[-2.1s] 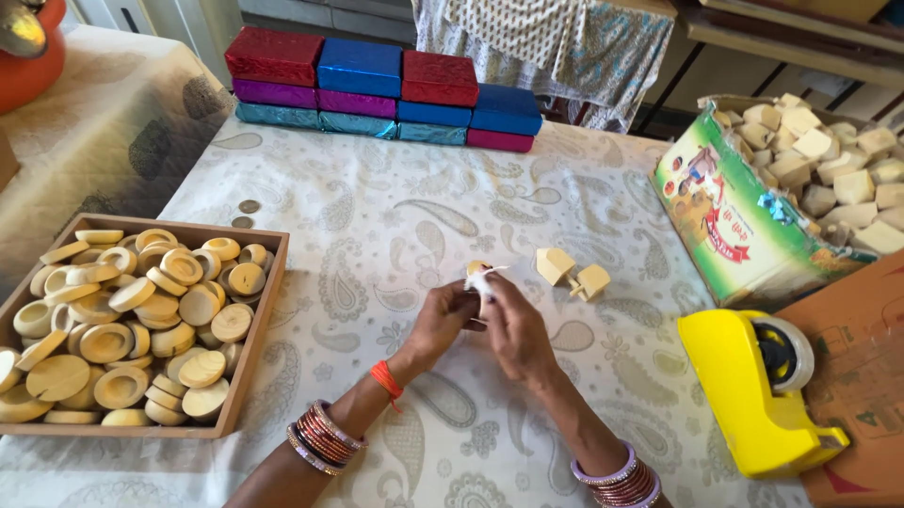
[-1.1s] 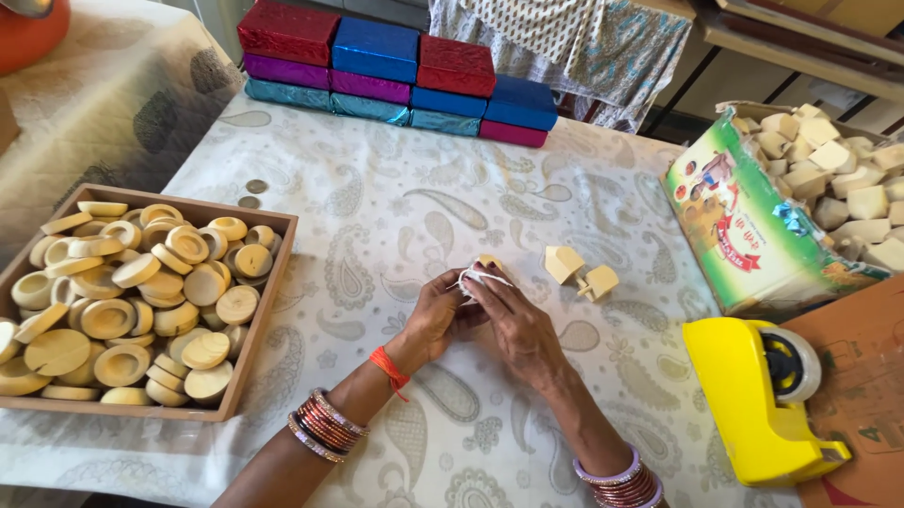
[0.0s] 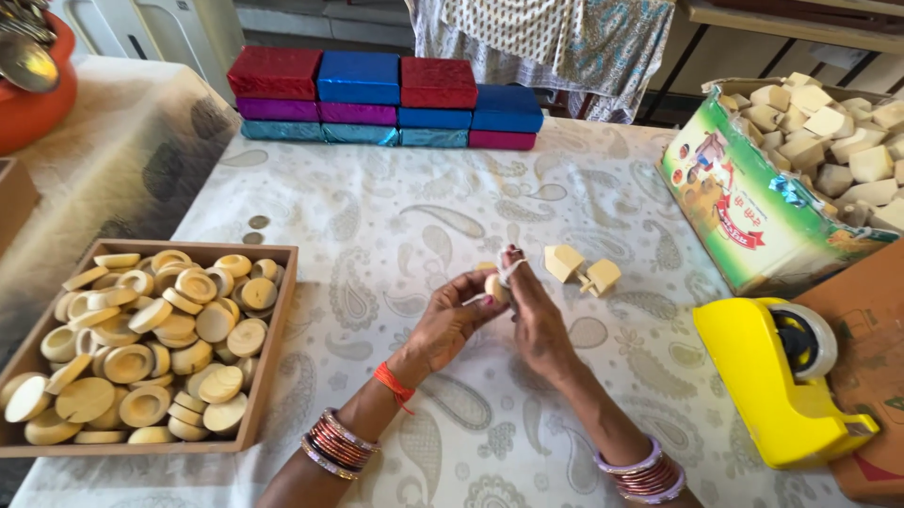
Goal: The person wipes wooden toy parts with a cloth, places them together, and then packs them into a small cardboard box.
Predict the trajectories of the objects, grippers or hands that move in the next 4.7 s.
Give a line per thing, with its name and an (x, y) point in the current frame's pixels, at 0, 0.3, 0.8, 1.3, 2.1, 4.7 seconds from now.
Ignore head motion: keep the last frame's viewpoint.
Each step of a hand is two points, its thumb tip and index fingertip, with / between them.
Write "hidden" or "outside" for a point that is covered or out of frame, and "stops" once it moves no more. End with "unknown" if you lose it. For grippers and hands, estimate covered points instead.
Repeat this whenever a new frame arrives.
white cloth: (508, 265) (501, 266) (483, 280) (568, 282) (664, 253) (664, 253)
round wooden disc: (496, 288) (496, 293) (488, 287) (480, 281) (531, 298) (603, 289)
wooden spinning top: (564, 262) (564, 262) (564, 262) (564, 262) (582, 253) (632, 278)
left hand: (490, 300)/(498, 275) (487, 300)/(499, 277) (475, 293)/(481, 274) (482, 288)/(477, 268) (533, 300)/(532, 289) (459, 198)/(462, 193)
right hand: (519, 299)/(503, 257) (529, 302)/(500, 261) (504, 309)/(485, 276) (578, 273)/(552, 247) (585, 268)/(593, 233) unknown

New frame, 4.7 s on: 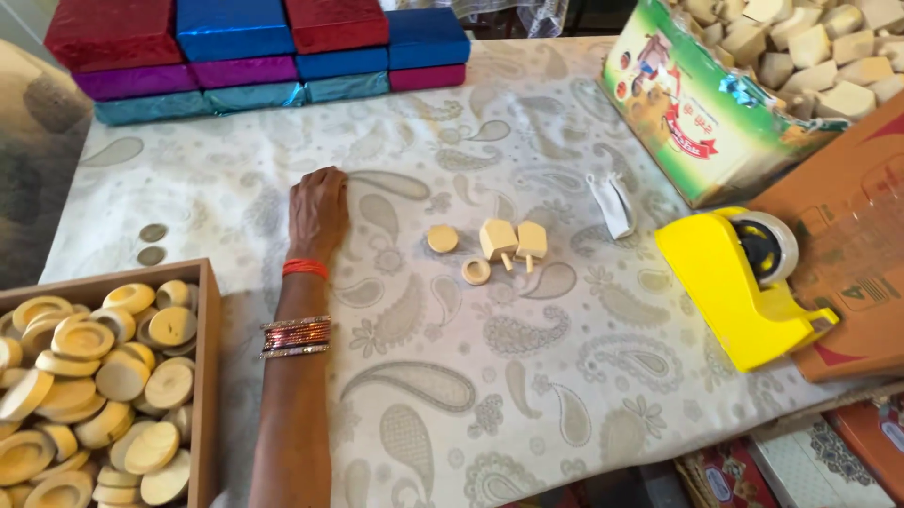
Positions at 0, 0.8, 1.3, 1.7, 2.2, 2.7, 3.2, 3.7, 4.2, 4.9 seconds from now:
wooden spinning top: (497, 240) (497, 240) (497, 240) (497, 240) (497, 240) (497, 240) (497, 240) (497, 240) (526, 238) (548, 236)
wooden spinning top: (531, 243) (531, 243) (531, 229) (572, 236) stops
orange and red printed box lid: hidden (448, 373) (454, 366) (454, 366) (436, 271) (425, 275) (427, 247) (434, 239) (451, 181) (431, 179)
white cardboard box base: hidden hidden hidden hidden (420, 307) (423, 323) (430, 284) (440, 276) (452, 262) (443, 269)
left hand: (342, 184)/(344, 177) (327, 217)/(323, 215) (329, 219)/(321, 220) (334, 225)/(326, 222) (341, 215)/(340, 207) (363, 208)/(388, 201) (366, 225)/(372, 184) (410, 294)/(379, 183) (417, 269)/(400, 198) (407, 264)/(417, 213)

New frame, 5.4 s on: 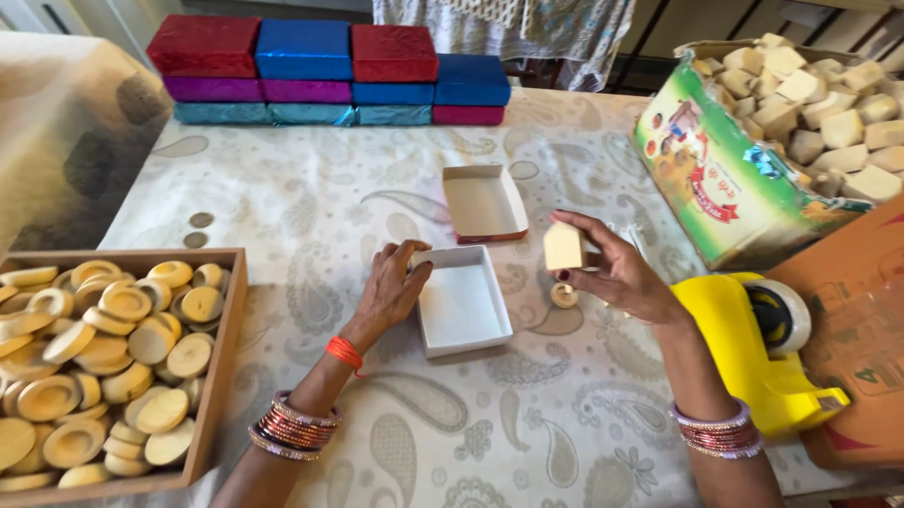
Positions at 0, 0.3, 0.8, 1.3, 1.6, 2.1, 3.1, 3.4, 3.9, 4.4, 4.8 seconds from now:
wooden spinning top: (564, 247) (467, 257) (430, 275) (426, 275) (427, 277) (430, 284) stops
wooden spinning top: (618, 286) (618, 286) (618, 286) (618, 286) (618, 286) (618, 286) (560, 289) (453, 320) (438, 327) (439, 330) (443, 335)
right hand: (565, 280)/(557, 219) (461, 289)/(449, 239) (443, 305)/(418, 250) (428, 302)/(427, 267) (431, 302)/(432, 270) (437, 292)/(451, 265) (571, 298)/(572, 256) (462, 338)/(449, 290) (442, 343)/(428, 304) (459, 339)/(438, 310) (514, 285)/(505, 253)

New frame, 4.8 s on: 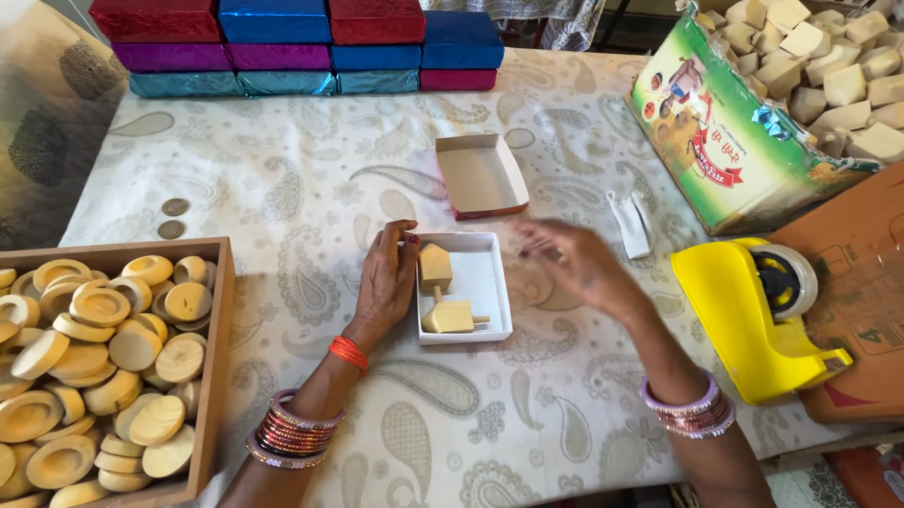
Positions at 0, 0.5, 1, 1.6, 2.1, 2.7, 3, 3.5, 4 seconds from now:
round wooden disc: (562, 268) (562, 268) (562, 268) (547, 260) (477, 291) (480, 297) (480, 297) hidden hidden
round wooden disc: (549, 243) (527, 243) (463, 269) (463, 268) (463, 268) (463, 268) (463, 268) hidden hidden
orange and red printed box lid: (480, 176) (480, 176) (480, 176) (480, 176) (480, 176) (516, 172) (522, 170) (476, 233) (465, 258)
white cardboard box base: (463, 288) (463, 288) (463, 288) (463, 288) (463, 288) (463, 288) (463, 288) (463, 288) (450, 311)
left hand: (410, 243)/(413, 228) (411, 243)/(412, 233) (408, 243)/(408, 235) (414, 241)/(412, 238) (414, 240)/(412, 238) (414, 241)/(413, 237) (410, 239)/(409, 231) (386, 227)/(395, 204) (390, 229)/(404, 209)
right hand: (520, 262)/(509, 229) (530, 235)/(519, 213) (457, 263)/(457, 247) (539, 278)/(534, 249) (478, 312)/(457, 277) (515, 227)/(514, 190) (524, 218)/(528, 208) (511, 246)/(504, 241) (505, 289)/(483, 290)

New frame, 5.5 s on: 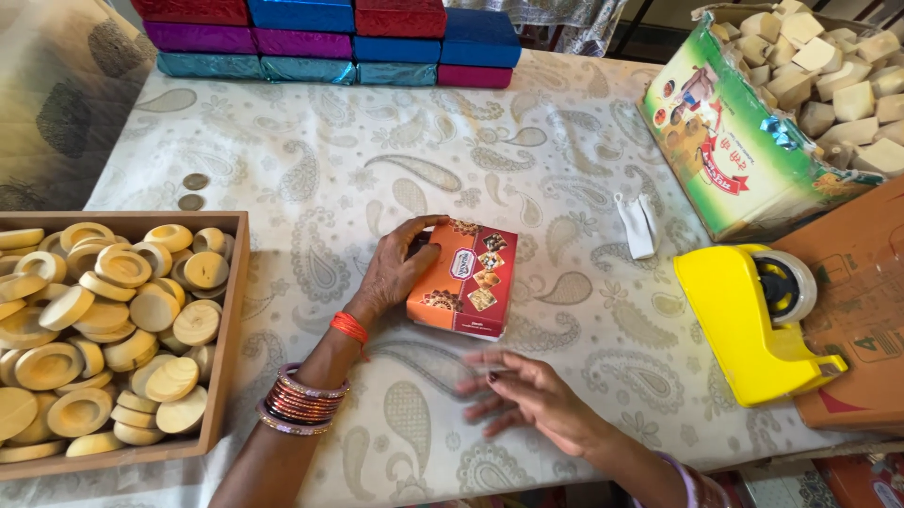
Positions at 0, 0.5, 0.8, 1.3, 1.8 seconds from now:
orange and red printed box lid: (465, 277) (461, 275) (457, 262) (455, 266) (479, 257)
left hand: (436, 246)/(443, 221) (438, 245)/(437, 208) (436, 237)/(431, 207) (432, 243)/(429, 207) (461, 244)/(435, 208)
right hand: (500, 373)/(481, 353) (502, 338)/(480, 301) (509, 308)/(479, 288) (501, 340)/(482, 295) (510, 310)/(496, 250)

